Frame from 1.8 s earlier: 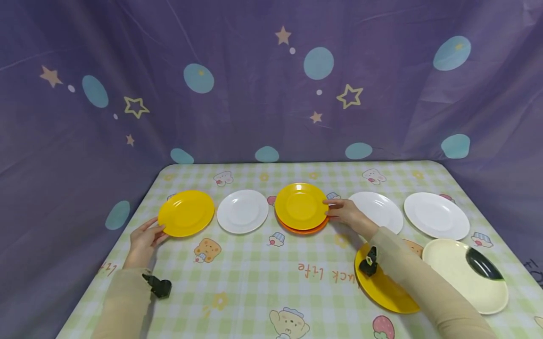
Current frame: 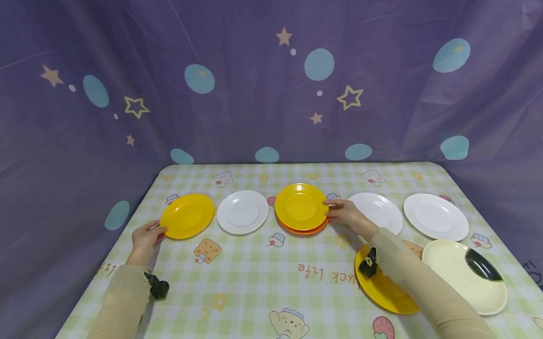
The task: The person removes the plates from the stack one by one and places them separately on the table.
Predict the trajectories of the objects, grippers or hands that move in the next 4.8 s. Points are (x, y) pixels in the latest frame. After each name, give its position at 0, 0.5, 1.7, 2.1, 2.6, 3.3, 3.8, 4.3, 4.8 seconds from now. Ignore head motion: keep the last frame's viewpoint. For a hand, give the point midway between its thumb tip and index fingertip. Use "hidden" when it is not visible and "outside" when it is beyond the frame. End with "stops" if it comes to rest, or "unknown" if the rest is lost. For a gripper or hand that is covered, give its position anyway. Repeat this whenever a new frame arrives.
left hand: (156, 225) (157, 213) (219, 205) (236, 204) (254, 204) (267, 204) stops

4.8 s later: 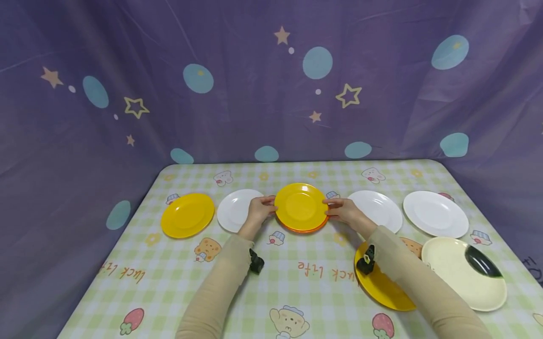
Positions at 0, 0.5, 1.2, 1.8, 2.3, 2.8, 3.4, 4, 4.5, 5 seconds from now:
yellow plate: (301, 206) (301, 207) (300, 207) (297, 208) (293, 209) (287, 211) (275, 214) (263, 218) (254, 222) (242, 229)
left hand: (270, 203) (272, 205) (269, 204) (266, 206) (262, 206) (256, 207) (243, 211) (230, 214) (221, 216) (210, 221)

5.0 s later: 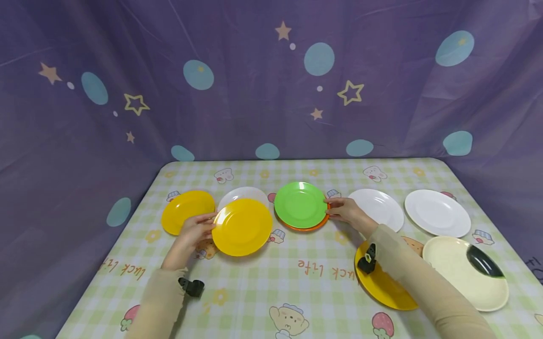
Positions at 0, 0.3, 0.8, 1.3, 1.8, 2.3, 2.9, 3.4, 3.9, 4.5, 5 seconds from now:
yellow plate: (242, 227) (235, 233) (220, 243) (204, 252) (192, 258) (185, 263) (178, 268) stops
left hand: (210, 219) (204, 223) (190, 230) (176, 238) (166, 246) (160, 251) (154, 256) (153, 256) (150, 248) (171, 226) (203, 211)

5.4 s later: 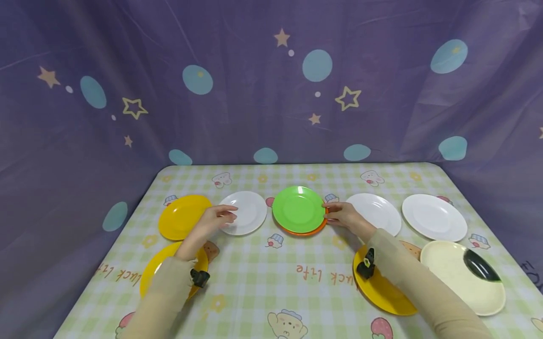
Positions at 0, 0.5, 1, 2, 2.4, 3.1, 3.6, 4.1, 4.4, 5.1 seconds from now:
green plate: (299, 209) (299, 209) (299, 209) (299, 210) (298, 210) (298, 211) (296, 213) (295, 216) (294, 219) (290, 233)
left hand: (229, 213) (249, 211) (262, 208) (267, 208) (267, 208) (266, 209) (264, 210) (263, 212) (262, 213) (261, 217)

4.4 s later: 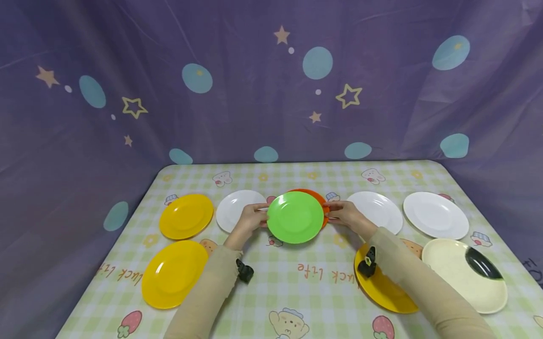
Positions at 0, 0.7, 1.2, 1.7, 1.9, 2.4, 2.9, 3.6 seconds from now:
green plate: (295, 218) (291, 231) (281, 243) (268, 253) (264, 257) (252, 263) (245, 268) hidden
left hand: (263, 212) (261, 216) (255, 221) (247, 225) (244, 228) (235, 233) (228, 237) unknown

